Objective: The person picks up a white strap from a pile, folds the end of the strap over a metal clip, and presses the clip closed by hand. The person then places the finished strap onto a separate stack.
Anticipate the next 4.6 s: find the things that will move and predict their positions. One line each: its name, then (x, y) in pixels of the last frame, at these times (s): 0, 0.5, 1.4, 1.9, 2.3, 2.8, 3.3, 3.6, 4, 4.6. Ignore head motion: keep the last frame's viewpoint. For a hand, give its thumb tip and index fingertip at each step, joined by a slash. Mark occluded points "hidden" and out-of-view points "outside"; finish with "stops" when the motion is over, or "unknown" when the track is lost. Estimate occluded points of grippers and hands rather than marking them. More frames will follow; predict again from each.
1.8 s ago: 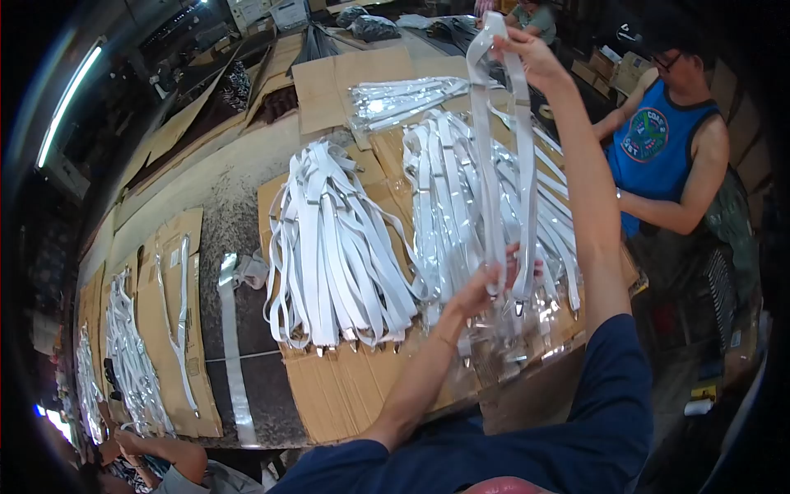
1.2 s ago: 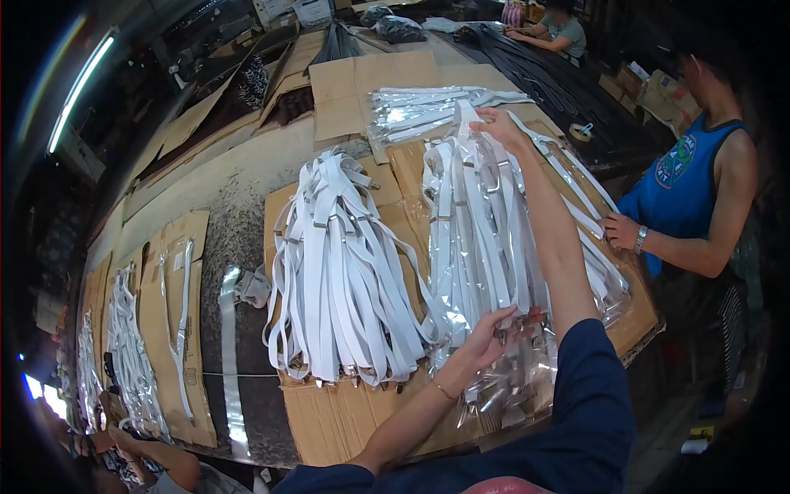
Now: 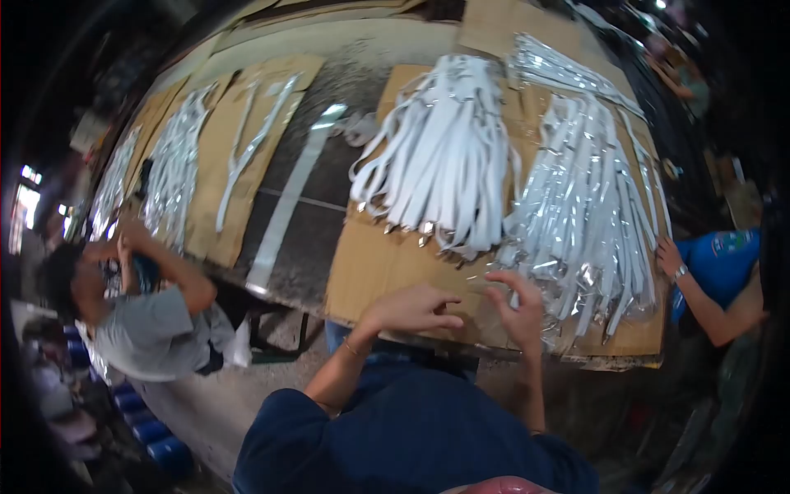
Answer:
white suspenders with metal clips: hidden (431, 145) (388, 170) (396, 177) (393, 185) (393, 185) (393, 185) (393, 185) (400, 181) (394, 183)
clear plastic sleeve: hidden (285, 209) (268, 242) (252, 247) (252, 247) (264, 232) (275, 270) (301, 281) (211, 401) (364, 356)
left hand: (458, 323)/(456, 299) (253, 298)/(234, 308) (244, 318)/(253, 317) (233, 308)/(233, 307) (232, 308)/(240, 309) (245, 295)/(233, 287) (273, 315)/(239, 293) (305, 342)/(310, 326) (210, 424)/(212, 424) (339, 307)/(351, 309)
right hand: (490, 289)/(493, 276) (411, 176)/(434, 168) (361, 201)/(369, 201) (366, 239)/(389, 234) (261, 304)/(259, 280) (267, 271)/(272, 267) (263, 316)/(268, 296) (329, 319)/(330, 299) (374, 270)/(386, 267) (352, 317)/(352, 318)

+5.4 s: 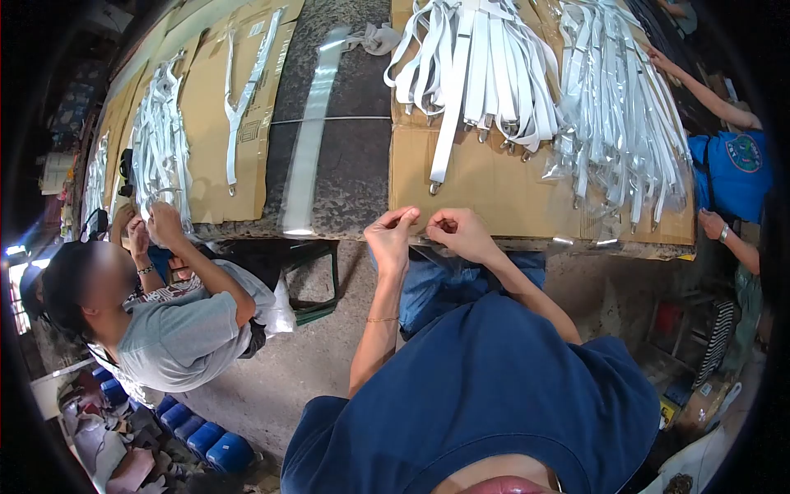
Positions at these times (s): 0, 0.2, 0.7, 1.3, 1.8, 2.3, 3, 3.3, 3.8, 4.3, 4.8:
white suspenders with metal clips: (458, 74) (458, 74) (458, 74) (458, 74) (458, 77) (460, 79) (460, 75) (460, 75) (463, 76) (463, 82) (465, 88)
clear plastic sleeve: (432, 257) (432, 256) (432, 257) (423, 256) (422, 250) (421, 247) (421, 248) (422, 248) (438, 239) (436, 232) (444, 227)
left hand: (414, 210)/(412, 206) (411, 210)/(411, 208) (404, 213)/(401, 221) (412, 211)/(409, 208) (422, 198)/(417, 194) (430, 196)/(427, 193) (431, 198)/(427, 192) (431, 193)/(430, 191) (433, 169)/(441, 168) (445, 169)/(451, 171) (458, 163)/(461, 164)
right hand: (430, 231)/(430, 231) (430, 230)/(429, 231) (428, 235)/(430, 236) (440, 182)/(451, 181) (431, 160)/(433, 157) (430, 166)/(431, 162) (432, 161)/(429, 154) (432, 164)/(431, 159) (439, 164)/(435, 163) (444, 114)/(437, 119) (460, 93)/(448, 97)

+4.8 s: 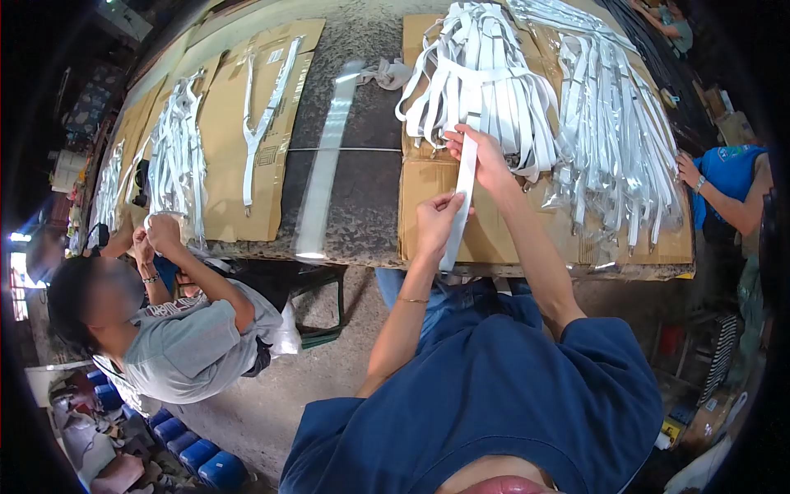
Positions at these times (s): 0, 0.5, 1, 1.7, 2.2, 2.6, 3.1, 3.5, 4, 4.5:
white suspenders with metal clips: (470, 123) (460, 127) (457, 122) (459, 132) (450, 119) (451, 96) (500, 72) (496, 88) (505, 129) (505, 126)
clear plastic sleeve: (449, 253) (455, 246) (456, 239) (461, 237) (460, 231) (440, 223) (448, 158) (450, 161) (458, 168) (458, 168)
clear plastic sleeve: hidden hidden hidden hidden hidden hidden hidden hidden (326, 170) (317, 203)
left hand: (463, 193)/(466, 195) (465, 178)/(469, 183) (460, 157)/(465, 161) (471, 155)/(454, 138) (464, 134)/(446, 118) (464, 103)/(455, 88) (506, 20)/(502, 16) (511, 45)/(495, 17) (308, 283)/(321, 280) (298, 274)/(294, 274)
right hand: (465, 128)/(455, 132) (464, 130)/(452, 130) (468, 126)/(464, 121) (453, 124)/(463, 137) (460, 120)/(454, 124) (507, 128)/(508, 119) (519, 215)/(510, 222) (494, 209)/(493, 215) (484, 202)/(486, 205) (485, 201)/(487, 207)

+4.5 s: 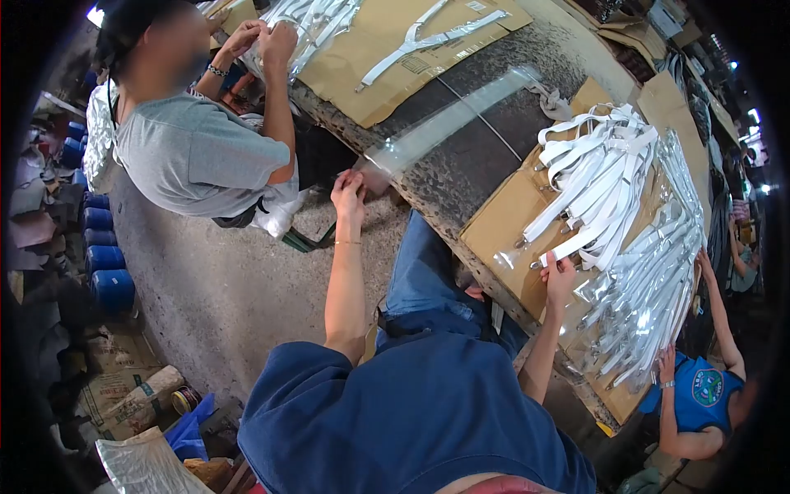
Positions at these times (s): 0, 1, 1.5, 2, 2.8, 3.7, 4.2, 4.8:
white suspenders with metal clips: (602, 216) (602, 203) (601, 204) (608, 207) (612, 211) (620, 223) (618, 218) (613, 209)
clear plastic sleeve: (426, 136) (384, 295) (494, 307) (505, 287) (517, 287) (517, 293) (519, 293) (522, 286)
left hand: (356, 174)/(351, 170) (515, 323)/(515, 322) (523, 277)/(524, 291) (539, 263)/(523, 273) (552, 260)/(546, 262) (549, 273)/(547, 269) (558, 272)/(558, 266) (574, 261)/(572, 250)
right hand: (551, 252)/(547, 257) (553, 255)/(550, 256) (553, 255)/(550, 256) (569, 262)/(562, 262) (551, 267)/(550, 266) (571, 263)/(575, 256) (585, 256)/(580, 251) (583, 248)/(577, 246)

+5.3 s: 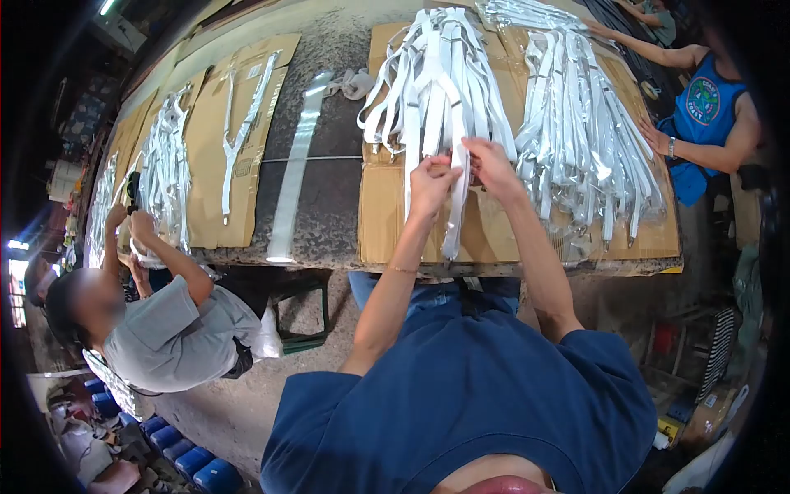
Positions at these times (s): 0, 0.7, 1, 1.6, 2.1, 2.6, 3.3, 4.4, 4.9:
white suspenders with metal clips: (447, 111) (449, 113) (448, 98) (440, 92) (442, 92) (441, 98) (452, 57) (563, 59) (611, 54)
clear plastic sleeve: (411, 167) (414, 181) (415, 168) (412, 169) (416, 173) (416, 196) (429, 187) (536, 145) (618, 103)
clear plastic sleeve: (452, 237) (466, 223) (465, 216) (472, 208) (472, 208) (478, 211) (483, 189) (592, 190) (643, 124)
left hand: (459, 170)/(448, 160) (465, 135)/(449, 129) (455, 104)/(441, 102) (456, 95)/(440, 96) (439, 80)/(429, 88) (430, 88)/(427, 86) (447, 29)/(445, 34) (477, 45)/(504, 53) (599, 92)/(634, 124)
right hand: (464, 141)/(461, 146) (451, 102)/(451, 107) (460, 98)/(457, 93) (438, 71)/(441, 72) (450, 80)/(448, 77) (458, 92)/(452, 81) (471, 40)/(468, 40) (618, 31)/(604, 17) outside

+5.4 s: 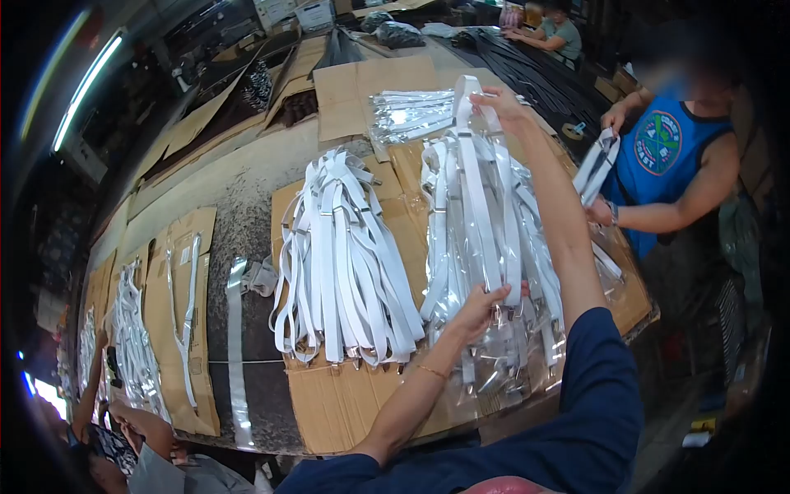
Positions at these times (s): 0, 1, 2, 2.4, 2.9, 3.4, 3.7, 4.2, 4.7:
white suspenders with metal clips: (486, 198) (477, 249) stops
white suspenders with metal clips: hidden hidden (328, 244) (340, 212) (303, 212) (288, 269) (292, 225) (325, 312) (324, 332)
left hand: (512, 286)/(519, 283) (368, 400)/(369, 395) (312, 218)/(309, 212) (318, 188)/(314, 187) (273, 213)/(262, 186) (221, 305)/(230, 237) (235, 224)/(244, 199) (303, 330)/(322, 330) (314, 310)/(311, 303)
right hand: (470, 96)/(468, 94) (343, 311)/(357, 308) (383, 274)/(399, 264) (357, 208)/(368, 206) (334, 211)/(337, 197) (316, 179)/(308, 154) (318, 150)/(328, 111) (359, 259)/(369, 237) (326, 421)/(324, 416)

